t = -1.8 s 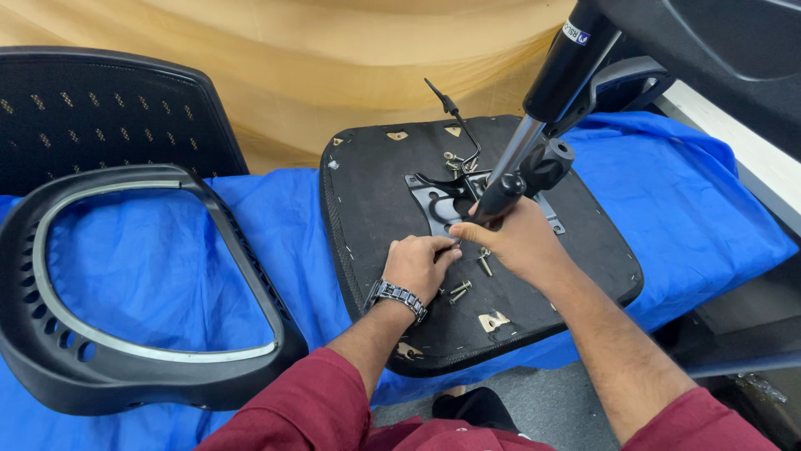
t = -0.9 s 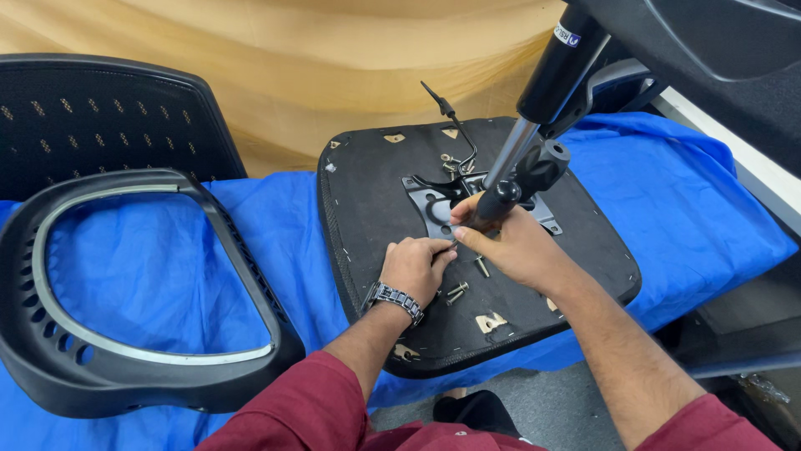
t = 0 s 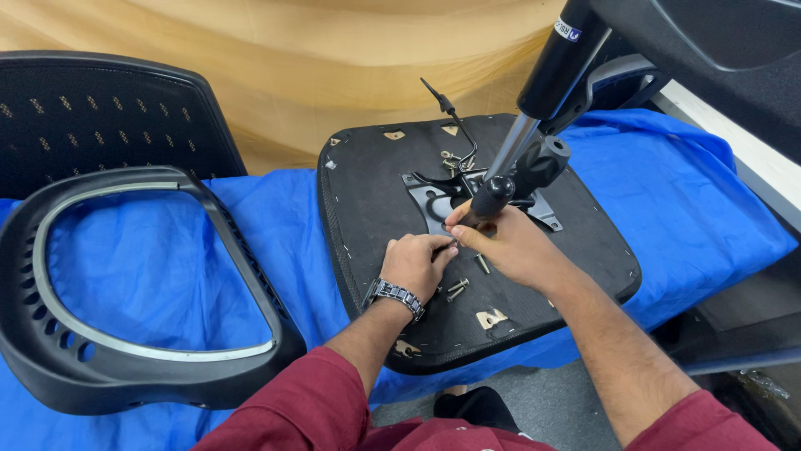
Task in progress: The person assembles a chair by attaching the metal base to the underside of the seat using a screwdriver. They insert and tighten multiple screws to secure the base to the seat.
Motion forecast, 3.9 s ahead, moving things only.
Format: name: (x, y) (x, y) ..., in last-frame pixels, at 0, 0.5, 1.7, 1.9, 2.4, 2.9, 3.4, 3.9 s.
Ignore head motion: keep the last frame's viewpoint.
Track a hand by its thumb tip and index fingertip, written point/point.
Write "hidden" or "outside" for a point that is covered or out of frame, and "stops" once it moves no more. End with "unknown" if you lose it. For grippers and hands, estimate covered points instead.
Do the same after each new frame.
right hand: (453, 232)/(449, 227) (453, 232)/(448, 226) (450, 231)/(448, 226) (451, 231)/(448, 226) (453, 229)/(449, 224) (455, 232)/(452, 223) (458, 228)/(453, 217) (455, 229)/(465, 214)

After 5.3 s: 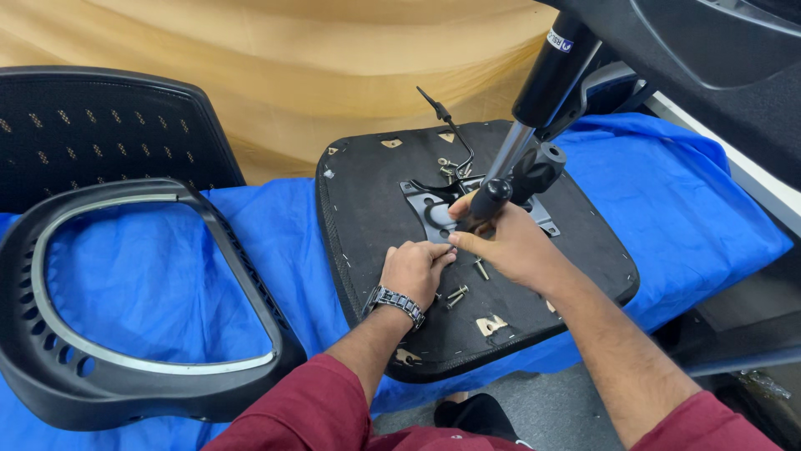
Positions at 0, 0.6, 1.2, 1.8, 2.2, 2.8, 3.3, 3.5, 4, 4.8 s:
black-handled screwdriver: (479, 213) (472, 212) (470, 209) (478, 212) (463, 214) (461, 209) (472, 209) (469, 210) (470, 210) (475, 207)
right hand: (448, 239)/(455, 218) (446, 238)/(466, 222) (446, 235)/(450, 213) (447, 238)/(468, 226) (441, 241)/(446, 216) (443, 234)/(448, 210) (446, 236)/(464, 221) (443, 240)/(448, 218) (443, 240)/(459, 221) (451, 233)/(474, 218)

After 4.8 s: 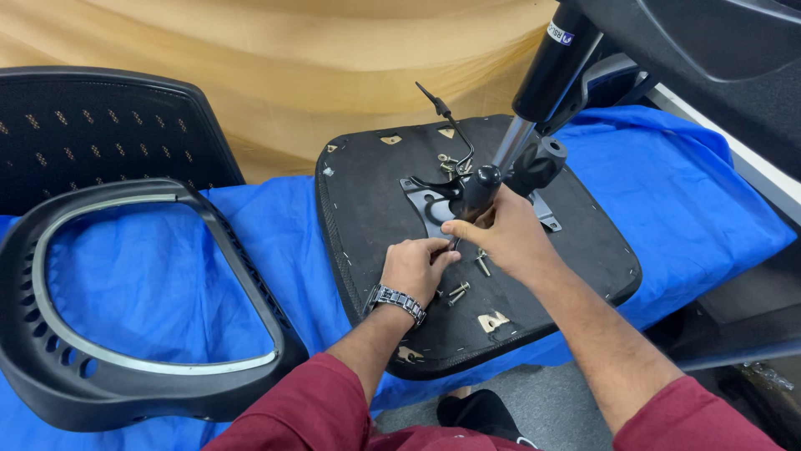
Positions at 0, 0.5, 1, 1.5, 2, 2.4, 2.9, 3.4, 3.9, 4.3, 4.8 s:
black-handled screwdriver: (473, 204) (464, 210) (461, 206) (448, 214) (467, 204) (476, 205) (481, 213) (505, 198) (545, 269) stops
left hand: (457, 252)/(449, 245) (453, 253)/(447, 250) (452, 252)/(449, 247) (450, 254)/(445, 249) (450, 254)/(448, 245) (453, 256)/(449, 248) (450, 252)/(449, 248) (431, 242)/(443, 236) (416, 259)/(434, 245) (400, 260)/(418, 245) (423, 273)/(428, 261)
right hand: (449, 231)/(472, 215) (436, 240)/(461, 227) (439, 235)/(445, 210) (439, 240)/(445, 222) (442, 227)/(463, 210) (445, 230)/(467, 217) (444, 235)/(459, 228) (472, 203)/(489, 206) (524, 273)/(524, 270) (520, 273)/(525, 275) (526, 276)/(529, 277)

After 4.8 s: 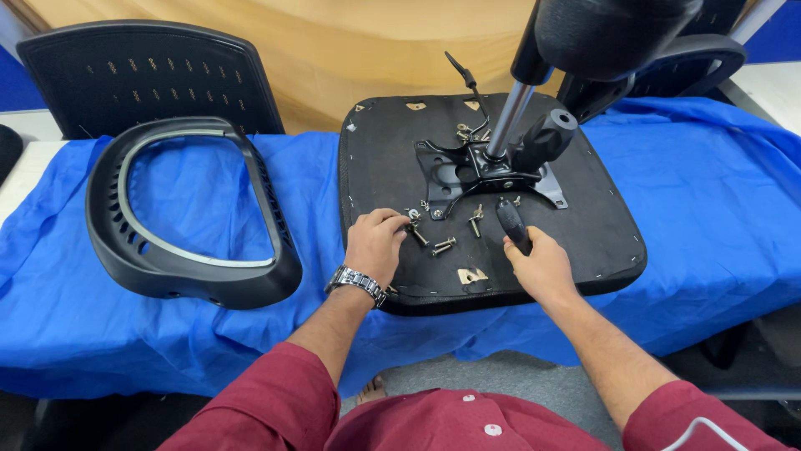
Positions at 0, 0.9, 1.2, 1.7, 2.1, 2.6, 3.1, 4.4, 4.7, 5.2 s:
black-handled screwdriver: (521, 239) (515, 239) (510, 237) (507, 238) (456, 194) (454, 195) (430, 199) (387, 238) (387, 244) (376, 235)
silver screw: (419, 236) (406, 235) (399, 248) (378, 269) (358, 289) (360, 295) (371, 298) stops
left hand: (404, 232)/(409, 222) (399, 238)/(398, 229) (390, 244)/(393, 238) (380, 245)/(377, 239) (359, 289)/(356, 281) (359, 296)/(360, 288) (368, 302)/(369, 294) (382, 300)/(375, 287) stops
right hand: (505, 243)/(511, 245) (499, 243)/(503, 245) (494, 242)/(498, 245) (490, 241)/(496, 249) (441, 200)/(443, 220) (435, 192)/(431, 210) (406, 202)/(404, 222) (372, 269)/(370, 260) (374, 273)/(364, 254) (365, 269)/(358, 255)

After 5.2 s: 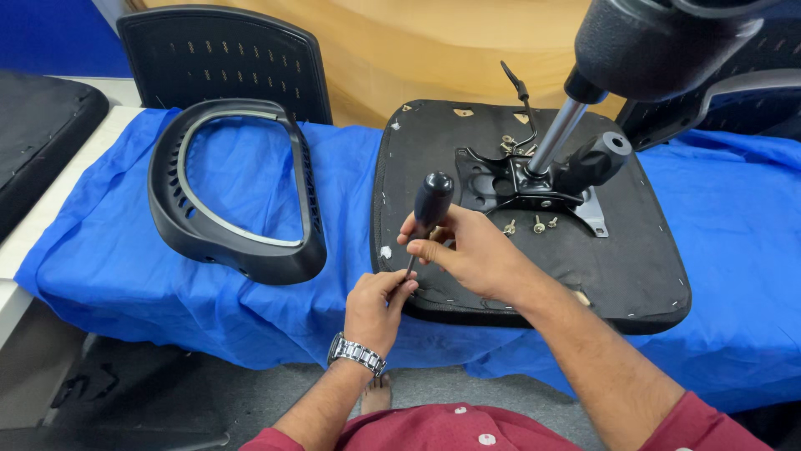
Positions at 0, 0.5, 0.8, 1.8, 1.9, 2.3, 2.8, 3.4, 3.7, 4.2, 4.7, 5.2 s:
black-handled screwdriver: (424, 220) (415, 227) (413, 229) (415, 219) (412, 220) (408, 224) (406, 228) (408, 225) (405, 227) (408, 238) (413, 224) (426, 227)
right hand: (407, 248)/(404, 235) (397, 261)/(411, 240) (393, 259)/(397, 244) (393, 249)/(391, 223) (392, 250)/(396, 231) (392, 254)/(400, 231) (389, 253)/(391, 237) (398, 256)/(391, 239) (400, 256)/(389, 239) (394, 266)/(391, 250) (401, 253)/(395, 236) (405, 255)/(410, 241)

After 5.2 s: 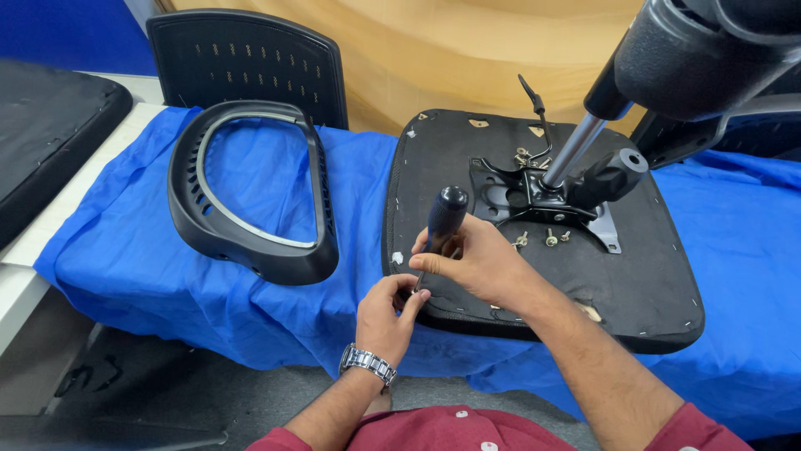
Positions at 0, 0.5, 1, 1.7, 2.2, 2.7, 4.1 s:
right hand: (416, 262)/(421, 249) (421, 256)/(414, 233) (413, 266)/(422, 248) (413, 265)/(426, 249) (412, 260)/(411, 238) (410, 265)/(423, 249) (413, 262)/(411, 249)

